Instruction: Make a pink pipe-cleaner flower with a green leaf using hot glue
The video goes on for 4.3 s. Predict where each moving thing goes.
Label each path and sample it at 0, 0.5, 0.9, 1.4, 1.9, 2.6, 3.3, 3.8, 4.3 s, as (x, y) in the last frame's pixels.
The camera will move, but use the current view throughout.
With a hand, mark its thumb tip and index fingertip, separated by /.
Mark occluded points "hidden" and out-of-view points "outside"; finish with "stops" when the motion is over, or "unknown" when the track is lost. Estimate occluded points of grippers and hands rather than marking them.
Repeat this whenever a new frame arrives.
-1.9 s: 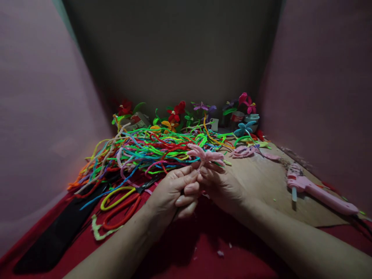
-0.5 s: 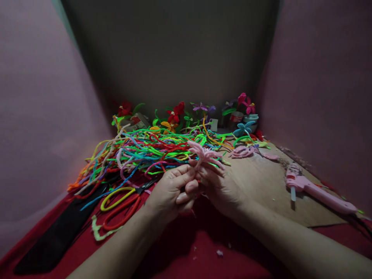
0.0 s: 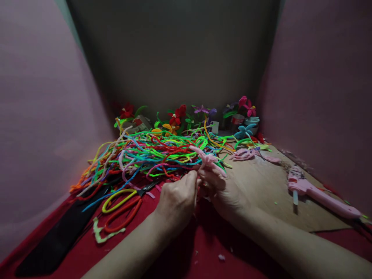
left hand: (197, 183)/(198, 186) (201, 174)/(202, 184) (200, 173)/(202, 178) (204, 174)/(205, 186) (197, 181)/(202, 177) (200, 173)/(203, 177) (195, 179)/(199, 182) (202, 174)/(201, 183) (201, 172)/(204, 176)
right hand: (201, 173)/(196, 159) (201, 172)/(200, 178) (202, 171)/(197, 159) (203, 172)/(198, 167) (200, 173)/(195, 164) (202, 170)/(194, 156) (201, 171)/(194, 163) (201, 170)/(199, 180) (202, 172)/(200, 176)

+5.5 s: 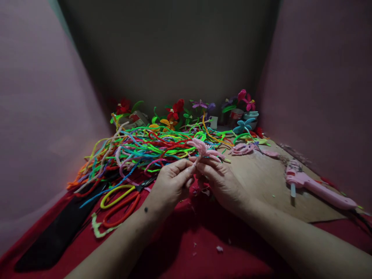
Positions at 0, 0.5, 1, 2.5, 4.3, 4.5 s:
pink pipe-cleaner flower: (203, 150) (206, 151) (206, 154) (205, 159) (208, 159) (209, 157)
left hand: (200, 164)/(199, 173) (197, 168)/(201, 171) (193, 176)/(195, 180) (190, 176)/(197, 176) (194, 175)/(201, 174) (196, 170)/(205, 166)
right hand: (199, 165)/(193, 168) (199, 167)/(195, 159) (198, 167)/(198, 169) (199, 167)/(196, 167) unknown

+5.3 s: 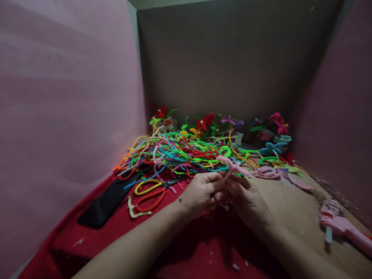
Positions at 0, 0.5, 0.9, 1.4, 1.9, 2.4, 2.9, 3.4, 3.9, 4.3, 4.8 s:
left hand: (230, 179)/(226, 189) (228, 183)/(228, 190) (219, 184)/(222, 192) (228, 181)/(225, 191) (230, 181)/(228, 191) (220, 189)/(221, 191) (224, 180)/(223, 191) (228, 178)/(225, 188) (225, 180)/(223, 189) (228, 185)/(225, 188) (218, 185)/(220, 190)
right hand: (228, 181)/(223, 180) (228, 182)/(226, 181) (225, 181)/(224, 180) (226, 181)/(223, 178) (227, 182)/(225, 180) (225, 182)/(226, 179) (225, 182)/(221, 180) (226, 179)/(218, 175) (226, 179)/(221, 172) (229, 179)/(228, 176) (225, 181)/(222, 177)

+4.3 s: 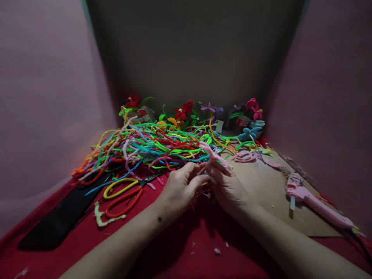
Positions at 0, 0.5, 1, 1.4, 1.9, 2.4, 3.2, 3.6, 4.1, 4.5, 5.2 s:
left hand: (206, 175)/(204, 179) (197, 176)/(200, 180) (206, 172)/(208, 177) (205, 170)/(205, 179) (201, 178)/(203, 182) (204, 170)/(202, 179) (205, 176)/(204, 183) (204, 173)/(205, 181) (205, 169)/(206, 178) (205, 171)/(206, 179) (209, 174)/(202, 190)
right hand: (207, 168)/(206, 166) (203, 172)/(200, 167) (206, 170)/(204, 165) (206, 171)/(201, 168) (206, 171)/(205, 169) (205, 172)/(202, 170) (206, 170)/(208, 170) (206, 170)/(206, 175) (205, 170)/(202, 166) (206, 169)/(202, 162) (206, 170)/(204, 153)

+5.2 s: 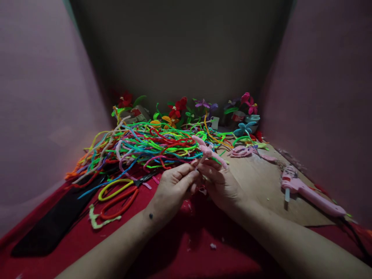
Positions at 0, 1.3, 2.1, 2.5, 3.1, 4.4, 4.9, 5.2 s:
pink pipe-cleaner flower: (208, 153) (207, 153) (206, 155) (207, 156) (187, 190) (208, 153) (206, 148) (206, 149)
left hand: (201, 171)/(196, 187) (198, 172)/(199, 183) (200, 170)/(198, 174) (185, 171)/(189, 158) (184, 164)/(183, 180) (194, 174)/(198, 180) (199, 167)/(198, 177) (196, 169)/(196, 178)

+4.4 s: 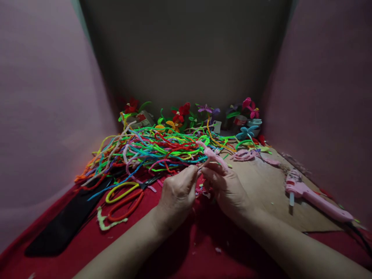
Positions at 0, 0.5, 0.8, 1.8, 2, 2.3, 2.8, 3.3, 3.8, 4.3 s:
left hand: (199, 177)/(203, 183) (204, 170)/(203, 180) (201, 173)/(201, 181) (193, 177)/(198, 182) (202, 172)/(199, 185) (202, 173)/(198, 183) (202, 179)/(202, 180) (199, 176)/(202, 183) (204, 174)/(200, 187) (202, 177)/(203, 190)
right hand: (204, 170)/(206, 172) (204, 170)/(200, 165) (204, 171)/(200, 168) (204, 172)/(204, 162) (204, 171)/(202, 167) (204, 172)/(202, 172) (205, 170)/(205, 171) (203, 171)/(200, 164) (203, 170)/(199, 166) (205, 174)/(195, 170)

